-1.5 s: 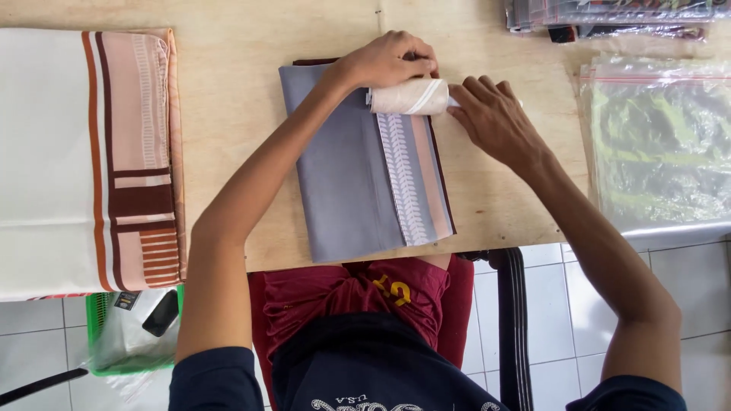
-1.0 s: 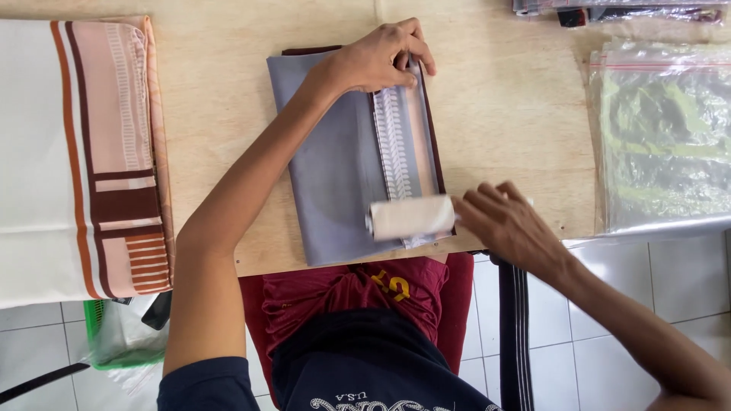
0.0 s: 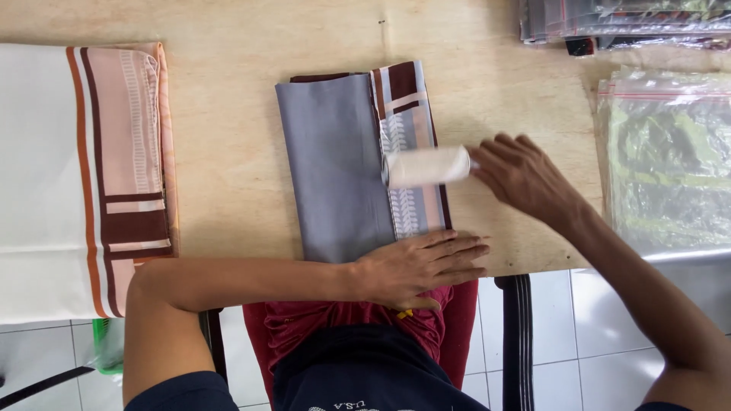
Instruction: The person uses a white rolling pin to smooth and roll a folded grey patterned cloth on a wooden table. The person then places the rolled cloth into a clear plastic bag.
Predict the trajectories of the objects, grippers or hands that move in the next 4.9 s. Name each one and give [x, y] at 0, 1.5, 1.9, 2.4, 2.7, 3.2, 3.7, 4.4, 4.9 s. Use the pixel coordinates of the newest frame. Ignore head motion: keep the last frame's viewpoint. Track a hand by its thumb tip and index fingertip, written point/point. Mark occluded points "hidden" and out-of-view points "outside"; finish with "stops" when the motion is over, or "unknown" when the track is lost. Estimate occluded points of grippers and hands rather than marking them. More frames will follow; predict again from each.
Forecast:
white-handled lint roller: [443, 166] [370, 170] [380, 279] [358, 185] [336, 120] [389, 15] [441, 46] [526, 57] [492, 52]
folded grey patterned cloth: [363, 169] [369, 187] [368, 177] [365, 176] [362, 177] [362, 177] [362, 177] [362, 207] [378, 213]
left hand: [447, 314]/[489, 271] [422, 116]/[424, 121] [419, 127]/[431, 121] [421, 317]/[449, 289] [407, 284]/[433, 253] [439, 252]/[470, 232] [442, 221]/[413, 231] [316, 302]/[299, 314] [281, 174]/[289, 162]
right hand: [470, 172]/[474, 164] [401, 177]/[395, 166] [426, 280]/[404, 268] [389, 187]/[388, 178] [367, 123]/[363, 111] [410, 54]/[421, 41] [443, 114]/[447, 94] [458, 128]/[461, 117] [473, 129]/[489, 110]

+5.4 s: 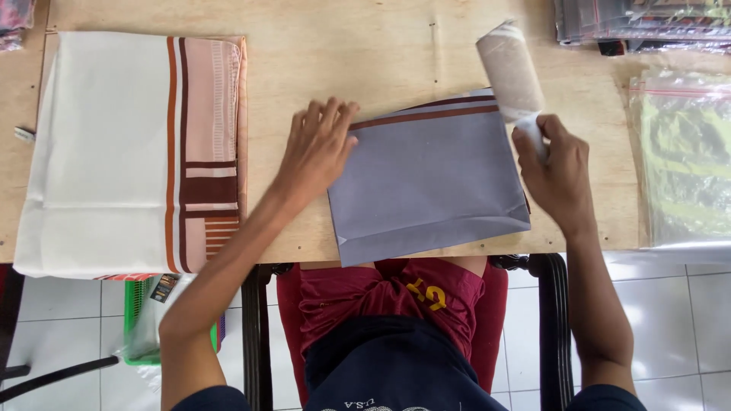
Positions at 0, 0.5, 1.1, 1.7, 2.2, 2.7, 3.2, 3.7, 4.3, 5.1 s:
white-handled lint roller: [517, 91] [403, 222] [488, 213] [424, 232] [446, 227] [537, 191] [454, 125] [451, 116] [398, 144] [392, 254]
folded grey patterned cloth: [425, 178] [426, 176] [428, 170] [429, 170] [429, 164] [428, 164] [427, 170] [422, 174] stops
left hand: [351, 138]/[354, 109] [374, 186]/[367, 149] [394, 188]/[391, 151] [386, 186]/[388, 150] [386, 183]/[389, 150] [410, 207]/[413, 169] [435, 267]/[448, 225] [392, 179]/[397, 131] [358, 82]/[369, 88] [377, 164]/[391, 137]
right hand: [520, 132]/[530, 137] [415, 256]/[419, 239] [485, 262]/[467, 256] [433, 279]/[422, 279] [452, 286]/[464, 274] [528, 239]/[541, 229] [458, 168]/[463, 152] [455, 168]/[463, 150] [432, 157]/[426, 140] [427, 258]/[416, 243]

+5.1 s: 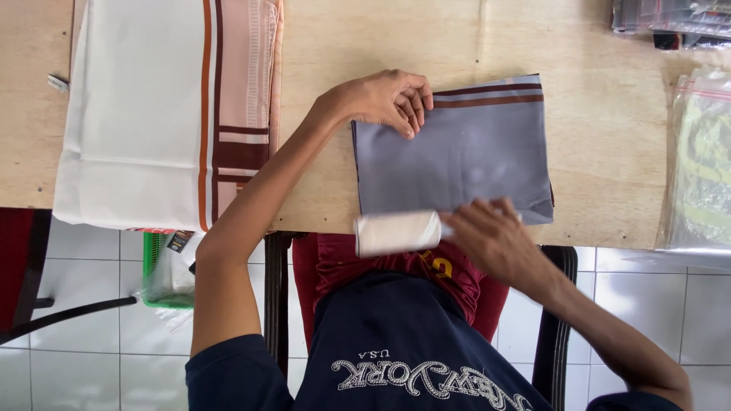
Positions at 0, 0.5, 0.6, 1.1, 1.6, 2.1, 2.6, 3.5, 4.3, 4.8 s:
white-handled lint roller: [416, 231] [411, 253] [416, 251] [453, 217] [448, 230] [486, 163] [472, 158] [413, 170] [441, 122] [499, 111]
left hand: [410, 141]/[427, 115] [409, 142]/[427, 117] [409, 139]/[426, 117] [406, 137]/[426, 119] [406, 137]/[426, 119] [388, 207]/[393, 204] [385, 209]/[392, 209] [416, 260]/[441, 226] [400, 133]/[401, 109] [425, 140]/[417, 85]
right hand: [449, 237]/[441, 223] [444, 256]/[434, 242] [445, 266]/[435, 239] [483, 232]/[483, 213] [476, 246]/[472, 227] [510, 189]/[503, 181] [496, 181]/[489, 174] [444, 181]/[434, 162] [451, 177]/[446, 165] [497, 155]/[486, 154]

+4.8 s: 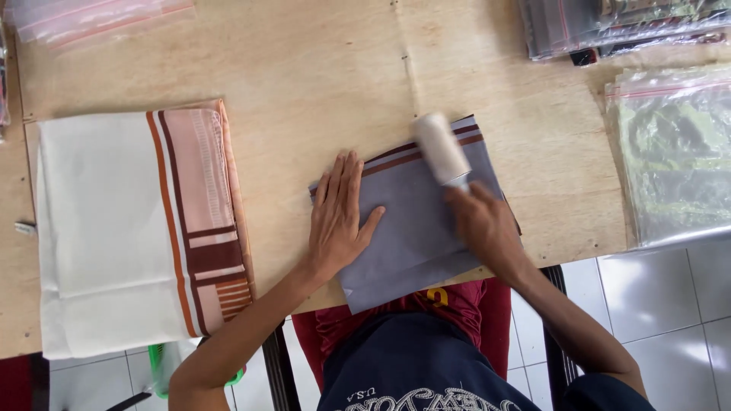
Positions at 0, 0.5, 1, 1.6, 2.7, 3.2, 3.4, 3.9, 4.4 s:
white-handled lint roller: [447, 162] [407, 206] [445, 176] [427, 252] [488, 226] [497, 222] [424, 256] [444, 254] [566, 207]
left hand: [384, 207]/[363, 161] [385, 205]/[374, 164] [381, 207]/[371, 166] [403, 252]/[399, 183] [404, 256]/[400, 189] [404, 254]/[398, 186] [403, 255]/[398, 187] [404, 257]/[398, 191] [446, 168]/[476, 142]
right hand: [455, 203]/[446, 202] [429, 244]/[413, 245] [458, 219]/[435, 212] [437, 294]/[446, 283] [487, 275]/[490, 264] [491, 267]/[495, 256] [437, 304]/[437, 290] [449, 304]/[454, 287] [536, 250]/[547, 242]

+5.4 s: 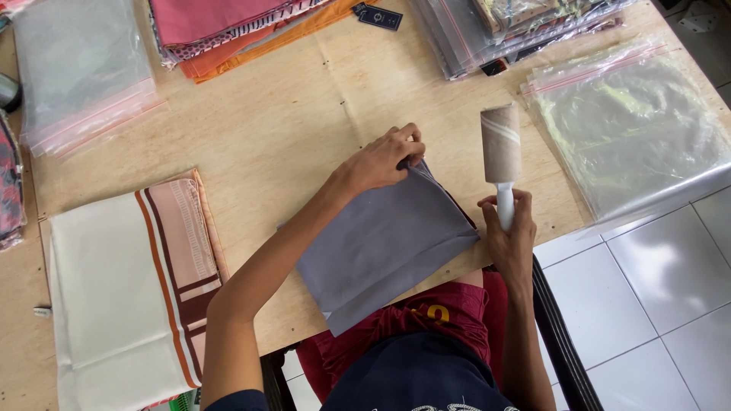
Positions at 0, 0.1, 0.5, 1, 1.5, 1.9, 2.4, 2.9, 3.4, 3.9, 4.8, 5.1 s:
white-handled lint roller: [503, 162] [501, 147] [437, 87] [420, 90] [439, 91] [480, 118] [472, 207] [440, 257] [469, 217] [474, 211] [391, 168] [421, 117]
folded grey patterned cloth: [379, 240] [380, 240] [382, 240] [381, 233] [381, 233] [378, 227] [370, 223] [371, 218] [367, 218] [365, 220] [370, 225] [371, 225]
left hand: [403, 171]/[410, 165] [403, 166]/[409, 161] [408, 158]/[418, 149] [407, 149]/[410, 143] [401, 146]/[407, 142] [399, 137]/[403, 129] [430, 182]/[434, 152] [406, 239]/[403, 200] [406, 289]/[410, 246] [402, 292]/[401, 251] [365, 262]/[350, 219] [363, 261]/[348, 217]
right hand: [487, 204]/[498, 194] [485, 188]/[496, 182] [426, 144]/[440, 130] [417, 147]/[429, 130] [428, 141]/[442, 135] [466, 163]/[471, 166] [485, 248]/[480, 245] [456, 296]/[457, 281] [481, 258]/[486, 251] [486, 249]/[488, 241] [413, 198]/[413, 186] [440, 146]/[442, 131]

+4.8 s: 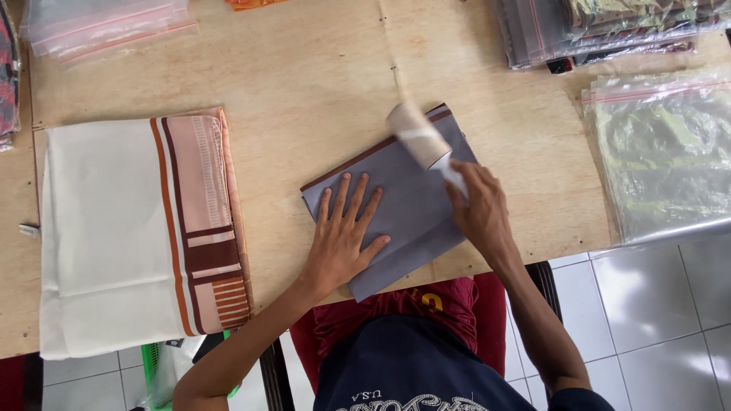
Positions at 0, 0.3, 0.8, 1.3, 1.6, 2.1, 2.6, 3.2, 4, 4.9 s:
white-handled lint roller: [428, 146] [473, 98] [439, 22] [451, 19] stops
folded grey patterned cloth: [403, 202] [404, 202] [406, 200] [404, 203] [392, 197] [383, 179] [345, 94] [333, 84] [322, 78] [322, 78]
left hand: [391, 239]/[383, 191] [388, 237]/[381, 190] [339, 184]/[326, 175] [337, 192]/[331, 184] [330, 177]/[321, 174] [303, 169]/[285, 147] [264, 61]/[258, 40] [327, 71]/[309, 38] [340, 74]/[315, 40] [662, 118]/[676, 92]
right hand: [448, 182]/[449, 169] [488, 133]/[493, 118] [462, 52]/[462, 33] [419, 144]/[421, 123] [434, 125]/[436, 112] [441, 106]/[443, 88] [400, 21]/[395, 21] [334, 68]/[336, 37] [380, 115]/[372, 93] [677, 142]/[686, 125]

